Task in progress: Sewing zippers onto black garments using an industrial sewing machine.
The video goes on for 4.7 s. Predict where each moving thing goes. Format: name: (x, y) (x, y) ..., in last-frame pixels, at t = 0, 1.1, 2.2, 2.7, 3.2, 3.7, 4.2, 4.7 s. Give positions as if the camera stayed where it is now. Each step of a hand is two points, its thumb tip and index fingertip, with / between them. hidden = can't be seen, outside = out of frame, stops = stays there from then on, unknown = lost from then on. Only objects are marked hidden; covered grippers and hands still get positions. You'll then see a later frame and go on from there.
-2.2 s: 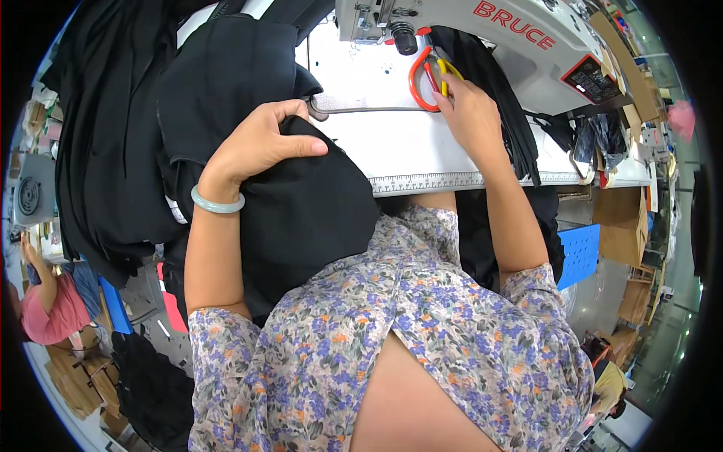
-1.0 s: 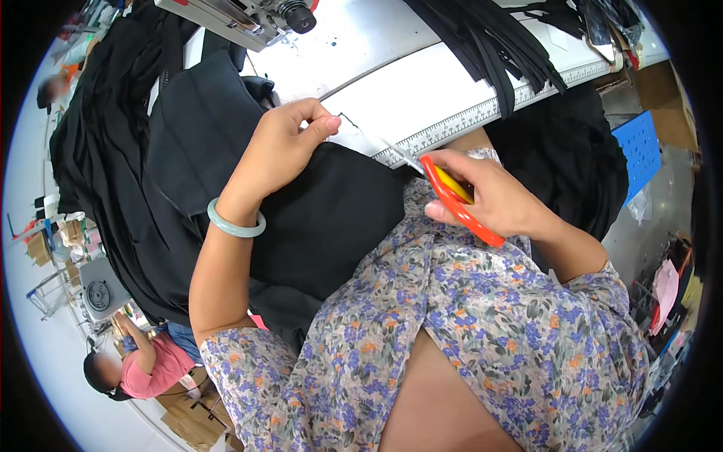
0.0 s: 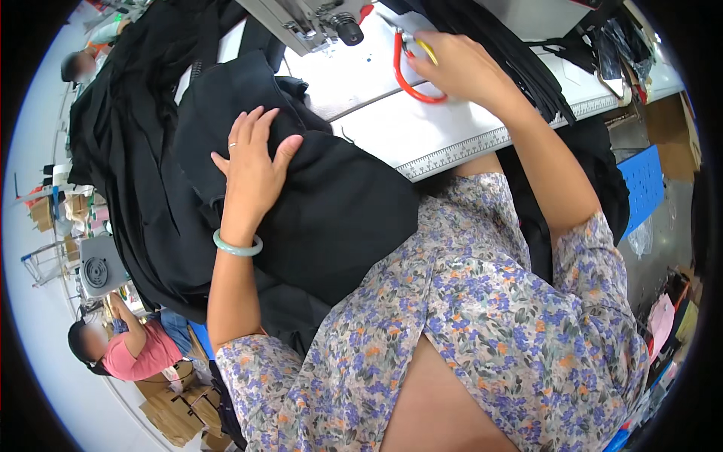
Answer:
red and yellow handled scissors: (413, 54) (389, 19) stops
black garment: (291, 198) (250, 206) (259, 198) (284, 202) (290, 186) (300, 174) (289, 175) (289, 175)
black zipper: hidden hidden hidden hidden hidden (484, 34) (525, 17) (492, 39)
left hand: (297, 142)/(274, 118) (115, 241)/(126, 243) (231, 97)/(248, 60) (293, 133)/(286, 111) (362, 133)/(338, 91) (328, 119)/(313, 86) (552, 387)/(597, 354) outside/(611, 435)
right hand: (411, 58)/(414, 38) (255, 112)/(246, 106) (315, 299)/(357, 269) (360, 182)/(356, 170) (375, 91)/(368, 79) (462, 28)/(464, 18) (546, 26)/(549, 26) (498, 56)/(489, 48)

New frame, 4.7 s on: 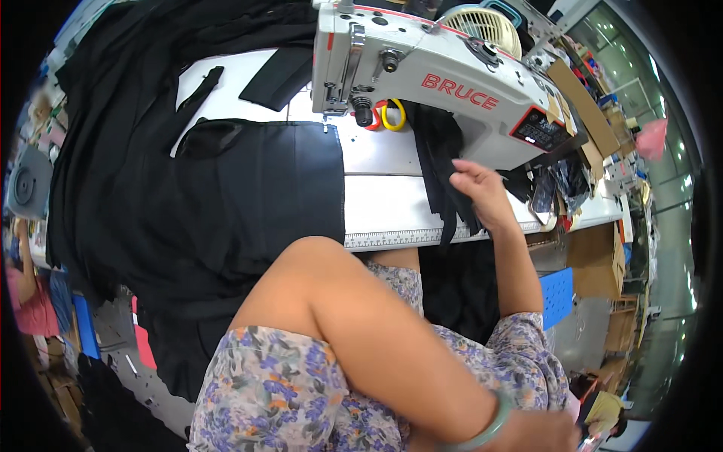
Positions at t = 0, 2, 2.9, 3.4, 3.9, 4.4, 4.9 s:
black zipper: (454, 158) (333, 256) (307, 227) (217, 216) (219, 211) (305, 170) (337, 195)
left hand: outside (331, 253)/(343, 242) (299, 206)/(316, 204) unknown
right hand: (453, 172)/(448, 165) (341, 241)/(329, 260) (319, 231)/(320, 226) (301, 299)/(298, 293) (301, 308)/(297, 299) (327, 179)/(308, 172) (346, 172)/(327, 154)

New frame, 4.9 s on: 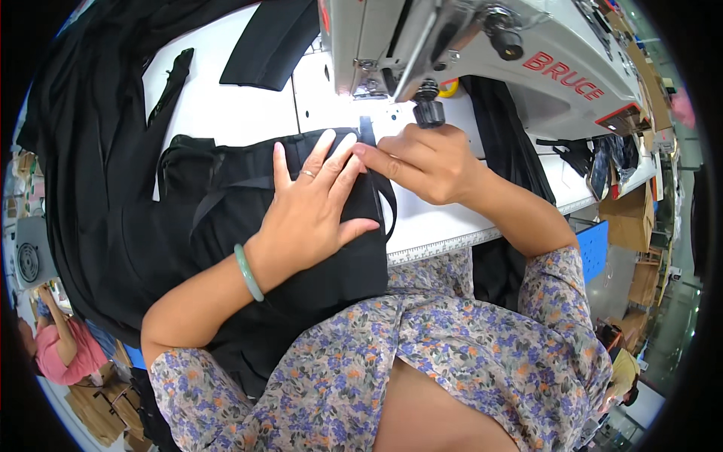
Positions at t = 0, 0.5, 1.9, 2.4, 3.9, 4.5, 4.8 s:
black garment: (265, 220) (257, 219) (255, 211) (251, 211) (285, 225) (284, 218) (286, 216)
black zipper: (382, 198) (390, 194) (386, 195) (362, 185) (336, 199) (338, 192) (340, 193)
left hand: (368, 220)/(352, 160) (354, 187)/(350, 155) (347, 188)/(350, 154) (337, 177)/(349, 148) (315, 143)/(346, 133) (316, 133)/(343, 120) (312, 136)/(344, 122)
right hand: (391, 166)/(364, 150) (395, 170)/(376, 155) (389, 160)/(370, 155) (386, 179)/(372, 161) (387, 154)/(364, 141) (381, 137)/(371, 129) (370, 137)/(368, 126)

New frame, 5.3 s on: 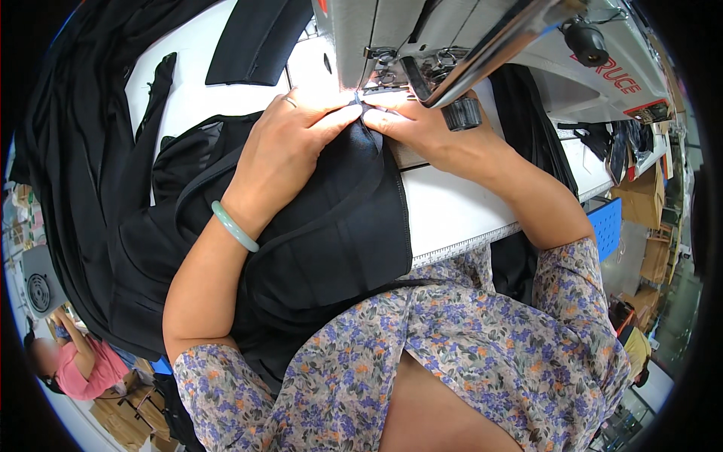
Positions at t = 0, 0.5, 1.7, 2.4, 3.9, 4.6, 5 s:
black zipper: (352, 197) (359, 192) (368, 150) (375, 188) (368, 191) (365, 192) (360, 189)
left hand: (324, 129)/(353, 111) (323, 123)/(353, 106) (311, 120)/(343, 109) (338, 143)/(351, 127) (345, 140)/(350, 123) (349, 132)/(355, 114) (351, 130)/(354, 112)
right hand: (393, 130)/(371, 118) (382, 132)/(380, 122) (386, 128)/(374, 117) (391, 130)/(379, 118) (391, 131)/(385, 125) (387, 124)/(386, 119) (384, 122)/(381, 117)

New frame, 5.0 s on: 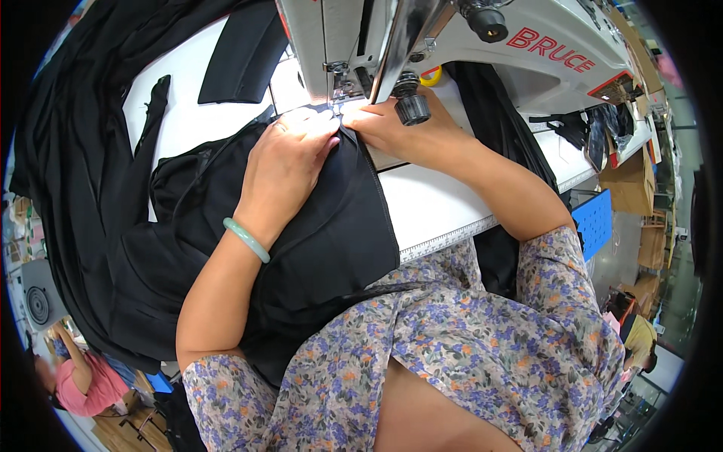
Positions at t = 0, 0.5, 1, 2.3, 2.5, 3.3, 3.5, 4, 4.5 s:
black garment: (288, 232) (287, 228) (278, 241) (278, 239) (278, 241) (243, 216) (237, 221) (243, 216) (231, 209)
black zipper: (341, 194) (356, 196) (381, 179) (361, 207) (361, 206) (367, 193) (384, 200) (369, 212) (356, 201)
left hand: (330, 140)/(332, 124) (326, 141)/(332, 126) (342, 166)/(346, 142) (337, 162)/(340, 136) (336, 160)/(341, 136) (346, 217)/(355, 176) (346, 219)/(355, 177) (359, 213)/(352, 153) (340, 179)/(344, 153)
right hand: (360, 132)/(357, 127) (362, 128)/(351, 117) (368, 124)/(368, 112) (354, 124)/(361, 117) (354, 125)/(365, 116) (383, 142)/(367, 140) (385, 138)/(371, 133) (387, 175)/(376, 169) (380, 155)/(366, 151)

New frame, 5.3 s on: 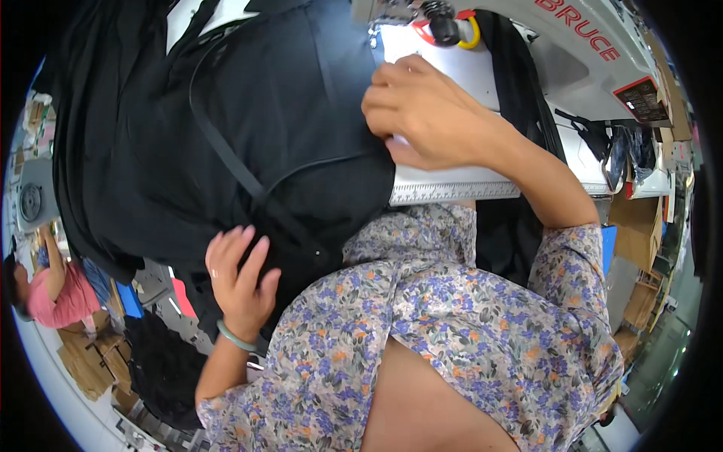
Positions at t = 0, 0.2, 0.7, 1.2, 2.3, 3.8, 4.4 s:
black garment: (254, 153) (245, 183) (227, 200) (198, 168) (269, 135) (262, 130) (267, 125)
black zipper: (333, 160) (319, 235) (357, 302) (357, 302) (357, 302) (399, 151) (412, 140)
left hand: (277, 269)/(268, 242) (284, 314)/(277, 303) (282, 248)/(247, 248) (217, 227)/(197, 221) (336, 96)/(323, 66) (368, 145)/(385, 101) (362, 125)/(369, 92)
right hand: (396, 145)/(389, 133) (382, 237)/(369, 229) (262, 186)/(243, 190) (289, 81)/(280, 47) (386, 188)/(373, 165) (407, 167)/(401, 156) (408, 164)/(401, 150)

